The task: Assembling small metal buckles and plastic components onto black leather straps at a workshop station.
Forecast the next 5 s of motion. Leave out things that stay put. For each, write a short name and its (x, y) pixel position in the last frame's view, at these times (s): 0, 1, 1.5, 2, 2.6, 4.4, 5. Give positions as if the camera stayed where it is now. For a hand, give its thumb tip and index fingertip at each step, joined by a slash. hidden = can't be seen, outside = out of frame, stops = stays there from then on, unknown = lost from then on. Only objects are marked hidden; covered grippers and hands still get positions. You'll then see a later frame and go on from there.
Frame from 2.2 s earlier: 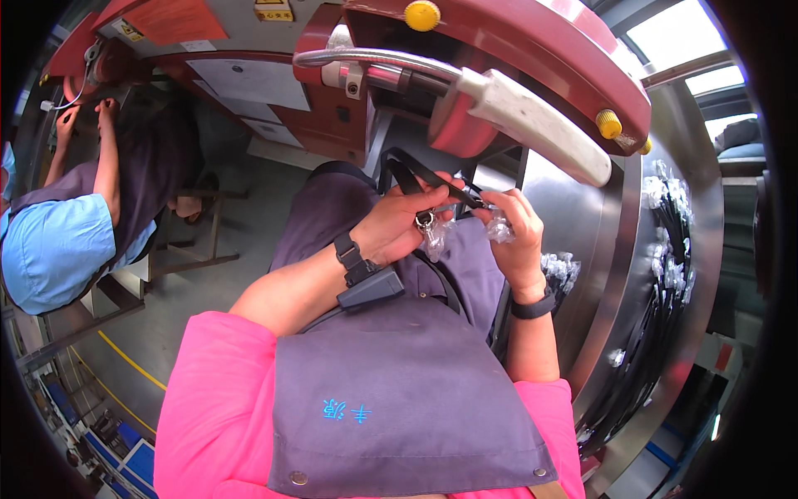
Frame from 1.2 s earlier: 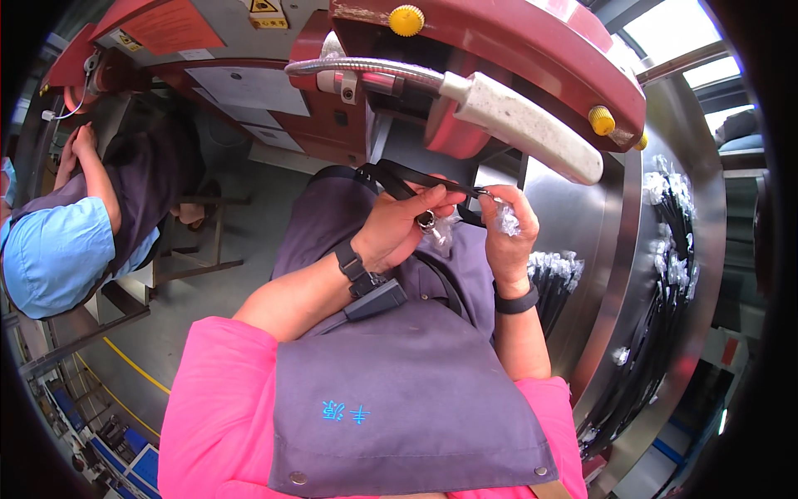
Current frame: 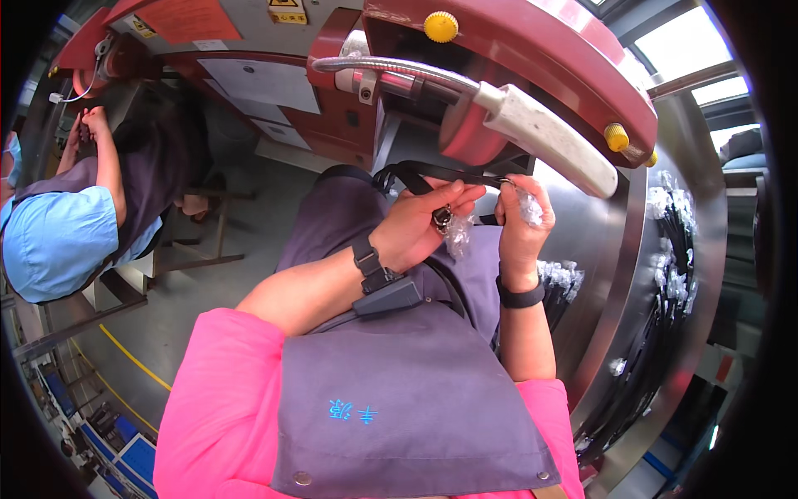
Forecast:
black leather straps with plastic-wrapped metal clasps: (446, 173) (420, 195) (428, 191) (440, 176) (443, 170) (444, 168) (450, 167)
left hand: (456, 181)/(464, 183) (449, 197)/(472, 207) (441, 198)/(449, 194) (450, 182)/(461, 183) (452, 176)/(458, 181) (450, 174)/(457, 175) (460, 177)/(471, 181)
right hand: (503, 185)/(510, 180) (447, 236)/(445, 233) (477, 219)/(482, 213) (488, 184)/(489, 185) (491, 166)/(489, 169) (489, 168)/(488, 166) (507, 177)/(505, 170)

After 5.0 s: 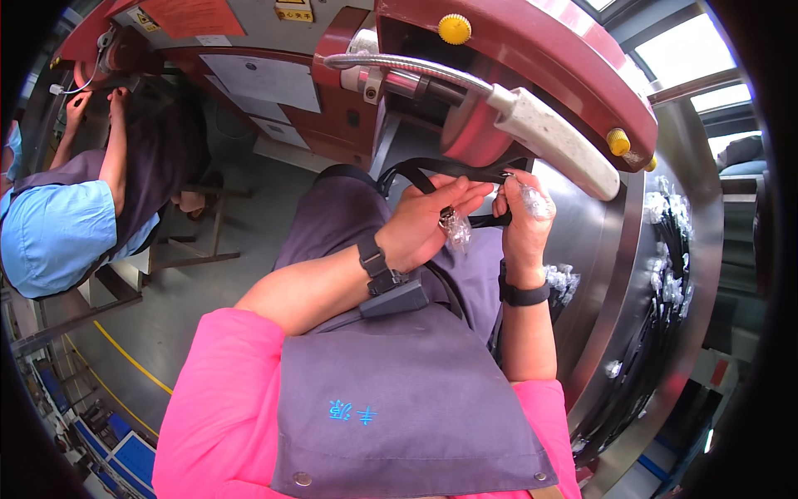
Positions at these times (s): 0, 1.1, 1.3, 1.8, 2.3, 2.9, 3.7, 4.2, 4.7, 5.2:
black leather straps with plastic-wrapped metal clasps: (451, 168) (441, 176) (443, 174) (442, 173) (446, 170) (446, 172) (454, 172) (442, 206) (438, 205) (448, 196)
left hand: (461, 178)/(472, 182) (456, 187)/(462, 183) (455, 181)/(464, 183) (451, 179)/(456, 183) (459, 177)/(463, 181) (454, 179)/(461, 182) (465, 185)/(474, 182) (460, 219)/(471, 204) (457, 221)/(467, 205) (436, 191)/(451, 198)
right hand: (508, 179)/(505, 172) (492, 186)/(495, 188) (495, 174)/(493, 175) (492, 170)/(490, 168) (499, 170)/(499, 167) (494, 174)/(496, 171) (507, 182)/(508, 177) (496, 225)/(507, 218) (492, 225)/(503, 217) (478, 226)/(497, 212)

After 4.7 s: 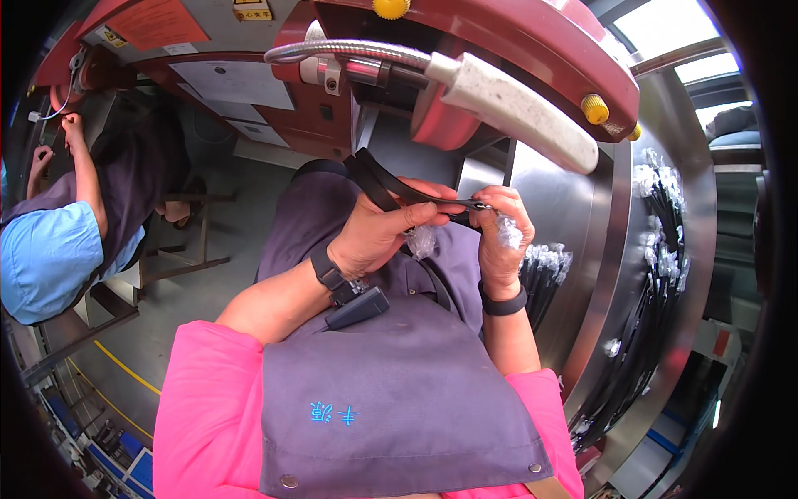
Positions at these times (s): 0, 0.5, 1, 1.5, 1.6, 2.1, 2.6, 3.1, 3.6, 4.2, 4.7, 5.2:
black leather straps with plastic-wrapped metal clasps: (411, 193) (423, 183) (452, 223) (399, 173) (399, 177) (414, 166) (421, 160) (419, 159) (423, 161) (418, 158) (424, 157) (410, 181)
left hand: (431, 208)/(441, 190) (411, 179)/(427, 185) (408, 184)/(418, 200) (412, 185)/(424, 181) (415, 187)/(422, 179) (429, 172)/(439, 172) (430, 163)/(442, 166) (428, 162)/(436, 162) (438, 167)/(448, 170) (429, 161)/(440, 162) (438, 163)/(451, 169) (429, 182)/(440, 190)
right hand: (471, 210)/(482, 200) (457, 211)/(476, 196) (500, 185)/(510, 192) (439, 206)/(441, 197) (445, 201)/(450, 195) (465, 170)/(466, 167) (468, 152)/(468, 153) (465, 147)/(466, 149) (478, 159)/(477, 155) (468, 152)/(467, 150) (481, 160)/(481, 155) (454, 214)/(455, 196)

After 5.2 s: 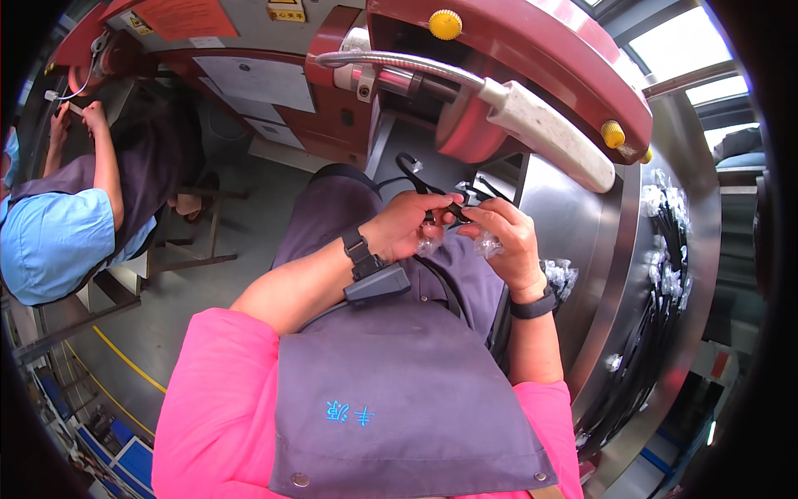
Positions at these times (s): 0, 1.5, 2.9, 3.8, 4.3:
black leather straps with plastic-wrapped metal clasps: (430, 191) (439, 169) (435, 167) (438, 191) (437, 170)
left hand: (448, 193)/(458, 201) (445, 172)/(456, 180) (442, 170)/(455, 175) (456, 203)/(470, 200) (441, 174)/(455, 184)
right hand: (471, 225)/(473, 208) (490, 163)/(487, 163) unknown

